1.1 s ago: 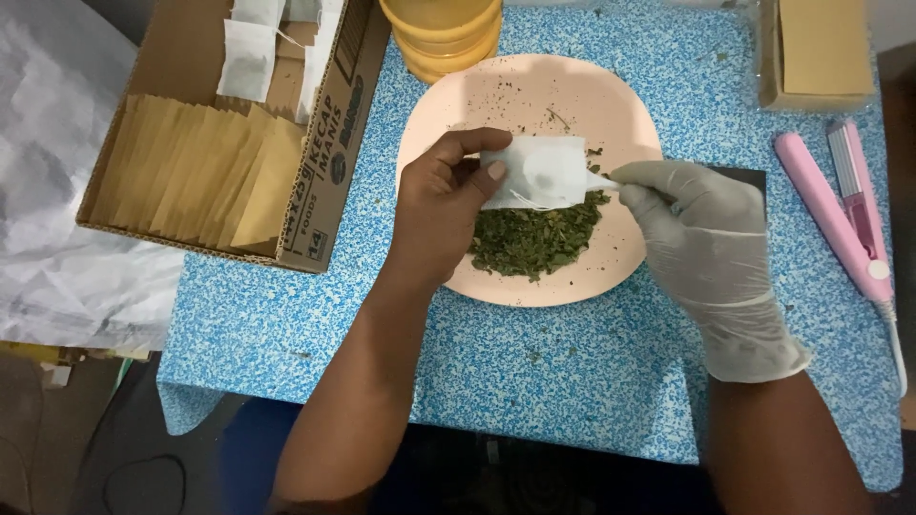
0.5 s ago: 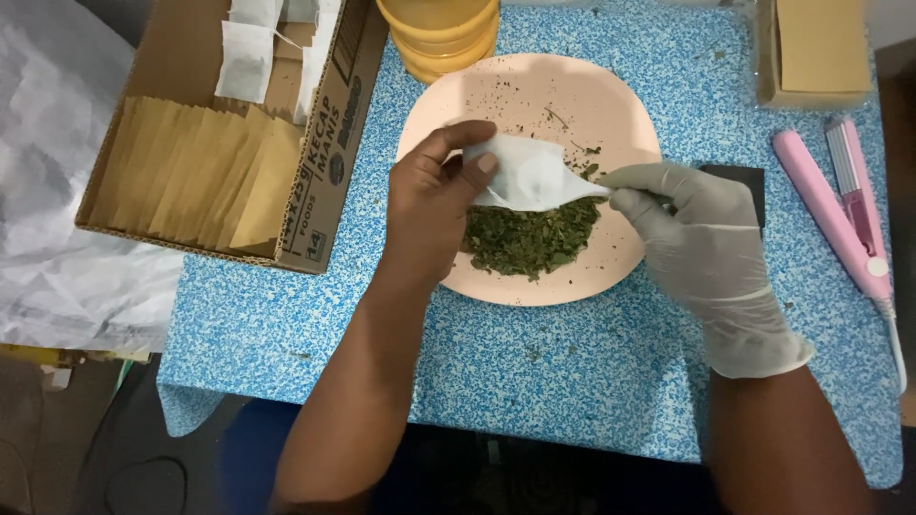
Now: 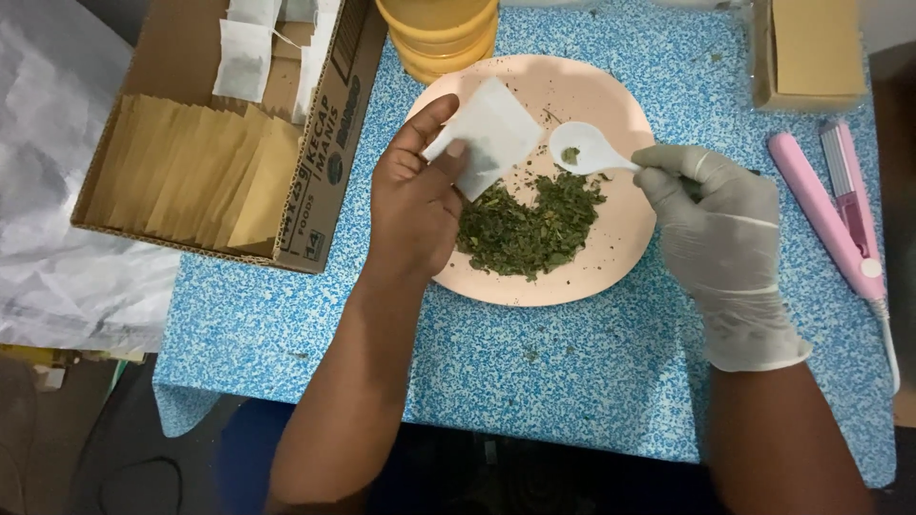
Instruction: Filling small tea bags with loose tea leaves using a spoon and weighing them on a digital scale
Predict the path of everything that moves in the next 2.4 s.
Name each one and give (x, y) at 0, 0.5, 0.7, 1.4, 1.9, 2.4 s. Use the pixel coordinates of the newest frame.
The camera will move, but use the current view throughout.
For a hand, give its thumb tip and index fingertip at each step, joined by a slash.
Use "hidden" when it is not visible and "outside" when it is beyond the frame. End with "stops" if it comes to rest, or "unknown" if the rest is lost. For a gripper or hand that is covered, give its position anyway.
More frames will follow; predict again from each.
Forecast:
white tea bag: (484, 137) (494, 130) (514, 136) (548, 157) (647, 122) (767, 168)
white plastic spoon: (618, 162) (576, 181) (571, 190) (575, 217) stops
left hand: (461, 147)/(452, 103) (457, 140)/(461, 130) (480, 148)/(478, 142) (529, 172)/(526, 162) (532, 174)/(527, 136) (542, 180)/(540, 140)
right hand: (647, 174)/(639, 157) (598, 186)/(597, 180) (590, 194)/(588, 189) (583, 193)/(597, 168) (680, 163)/(696, 132) (792, 202)/(826, 178)

